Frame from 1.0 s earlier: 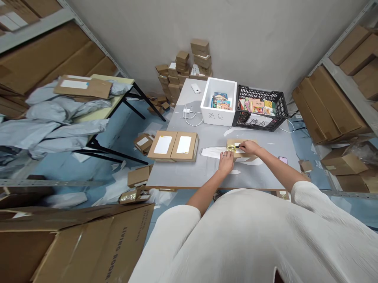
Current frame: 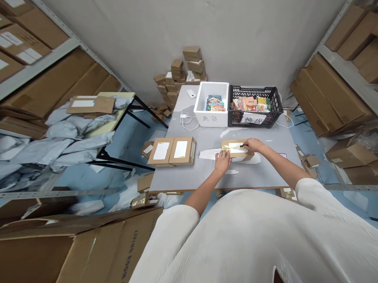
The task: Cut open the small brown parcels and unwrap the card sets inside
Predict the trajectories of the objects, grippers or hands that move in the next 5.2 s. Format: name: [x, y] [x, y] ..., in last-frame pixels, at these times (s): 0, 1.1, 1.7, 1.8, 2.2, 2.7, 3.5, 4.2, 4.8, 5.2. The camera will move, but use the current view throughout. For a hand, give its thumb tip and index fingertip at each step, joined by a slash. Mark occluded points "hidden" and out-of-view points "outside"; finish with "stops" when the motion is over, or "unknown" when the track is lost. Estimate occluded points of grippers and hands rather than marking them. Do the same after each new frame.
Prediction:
small brown taped parcel: [237, 149] [238, 148] [237, 148] [236, 148] [235, 149] [231, 153] stops
black and yellow utility knife: [244, 145] [258, 144] [263, 151] [261, 153] [260, 155] [254, 155] [253, 154] [252, 155] [257, 155] [255, 158]
left hand: [229, 159]/[230, 150] [229, 159]/[230, 151] [245, 157]/[245, 147] [245, 156]/[246, 146] [243, 157]/[245, 149] [236, 164]/[240, 155] [236, 164]/[241, 155] [237, 164]/[241, 155] [239, 156]/[241, 148] [237, 154]/[241, 144]
right hand: [244, 147]/[244, 148] [258, 146]/[259, 147] [266, 151]/[265, 155] [265, 153]/[263, 157] [263, 156]/[261, 159] [256, 156]/[256, 158] [256, 156]/[255, 157] [253, 158]/[256, 161] [258, 157]/[258, 159] [257, 161]/[253, 157]

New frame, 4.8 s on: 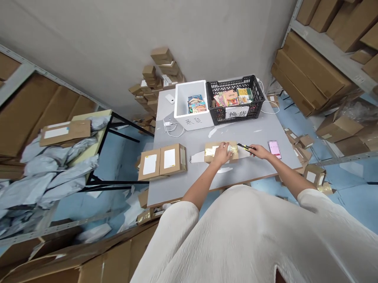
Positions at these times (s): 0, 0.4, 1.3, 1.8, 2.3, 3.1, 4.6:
small brown taped parcel: [221, 152] [221, 151] [221, 152] [222, 152] [227, 145] [224, 147] [215, 152]
black and yellow utility knife: [246, 148] [246, 151] [250, 144] [228, 143] [239, 142] [243, 149] [242, 145]
left hand: [229, 152]/[229, 144] [228, 151]/[230, 140] [229, 152]/[229, 143] [221, 162]/[218, 155] [224, 151]/[221, 146] [224, 161]/[229, 147] [222, 161]/[222, 150]
right hand: [247, 149]/[248, 152] [247, 154]/[243, 150] [251, 147]/[251, 142] [230, 145]/[228, 142] [237, 145]/[238, 144] [239, 146]/[242, 148] [243, 148]/[240, 147]

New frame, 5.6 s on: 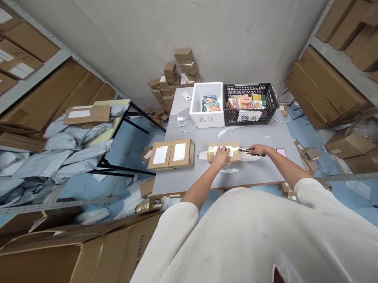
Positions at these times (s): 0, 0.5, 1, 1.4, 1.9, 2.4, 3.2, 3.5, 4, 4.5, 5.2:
small brown taped parcel: [224, 153] [225, 152] [224, 151] [225, 151] [225, 152] [226, 154] [226, 154] [229, 154] [233, 152] [233, 154] [233, 156]
black and yellow utility knife: [248, 151] [257, 159] [248, 154] [247, 154] [247, 151] [259, 149] [261, 152] [264, 161] stops
left hand: [229, 163]/[230, 153] [231, 158]/[230, 147] [229, 151]/[231, 144] [230, 151]/[232, 143] [231, 151]/[232, 143] [232, 153]/[233, 146] [216, 157]/[213, 150] [218, 156]/[213, 147] [222, 158]/[220, 149] [224, 162]/[224, 164] [220, 167]/[216, 152]
right hand: [248, 155]/[250, 155] [249, 158]/[253, 159] [249, 155]/[245, 152] [249, 156]/[245, 152] [248, 154]/[245, 149] [259, 154]/[259, 152] [256, 154]/[257, 153] [244, 151]/[243, 148] [245, 142]/[244, 137] [240, 147]/[240, 142] [249, 150]/[249, 139]

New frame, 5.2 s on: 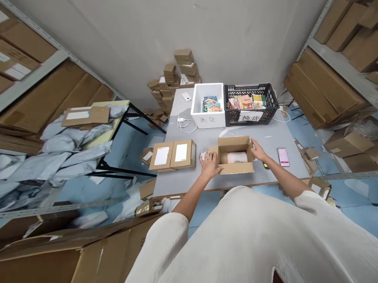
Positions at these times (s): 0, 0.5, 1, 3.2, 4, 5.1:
small brown taped parcel: [234, 156] [235, 156] [235, 156] [231, 157] [233, 155] [236, 142]
pink illustrated card set: [237, 157] [237, 157] [231, 159] [260, 149] [261, 148] hidden
translucent white wrapping sleeve: [236, 157] [236, 157] [229, 159] [258, 154] stops
left hand: [222, 167]/[218, 152] [224, 168]/[224, 146] [227, 169]/[225, 147] [220, 168]/[221, 148] [219, 161]/[209, 149] [220, 151]/[219, 143]
right hand: [251, 150]/[250, 138] [258, 153]/[256, 145] [235, 159]/[233, 157] [264, 148]/[264, 147] [249, 152]/[248, 151] [251, 147]/[250, 140]

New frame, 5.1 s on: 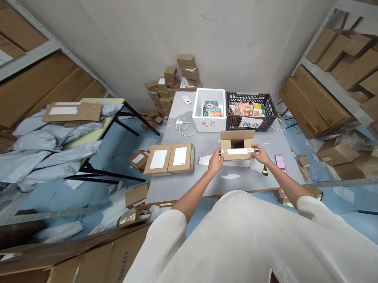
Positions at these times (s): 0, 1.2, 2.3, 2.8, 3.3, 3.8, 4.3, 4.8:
small brown taped parcel: [237, 148] [210, 142] stops
pink illustrated card set: hidden [260, 156] [257, 155] [246, 162] stops
translucent white wrapping sleeve: [256, 165] [258, 161] [256, 161] [247, 168] [247, 170] stops
left hand: [222, 156]/[221, 148] [231, 162]/[234, 157] [246, 172]/[247, 168] [242, 174]/[243, 170] [240, 173]/[241, 167] [238, 177]/[239, 172] [236, 176]/[235, 171] [235, 173]/[236, 172]
right hand: [252, 153]/[251, 147] [255, 162]/[254, 159] [262, 159]/[263, 157] [251, 163]/[252, 161] [245, 164]/[246, 162] [250, 170]/[249, 167] [248, 169]/[251, 167] [250, 167]/[252, 167]

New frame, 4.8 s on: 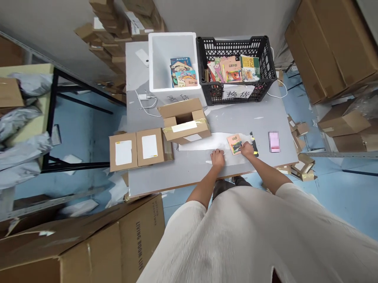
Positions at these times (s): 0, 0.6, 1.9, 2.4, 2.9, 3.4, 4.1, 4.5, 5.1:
translucent white wrapping sleeve: [235, 156] [236, 159] [198, 119] [184, 114] [188, 122] [187, 120] [182, 117] stops
left hand: [222, 155]/[224, 154] [236, 159]/[235, 153] [198, 126]/[199, 123] [183, 125]/[186, 117] [187, 127]/[189, 127] [184, 126]/[187, 121] [224, 146]/[229, 141] [233, 155]/[235, 147] [234, 157]/[232, 148]
right hand: [240, 147]/[242, 146] [240, 148]/[243, 148] [206, 125]/[200, 122] [191, 120]/[186, 120] [193, 122]/[188, 120] [197, 121]/[191, 120] [242, 142]/[239, 139] [241, 149]/[240, 145] [239, 149]/[239, 146]

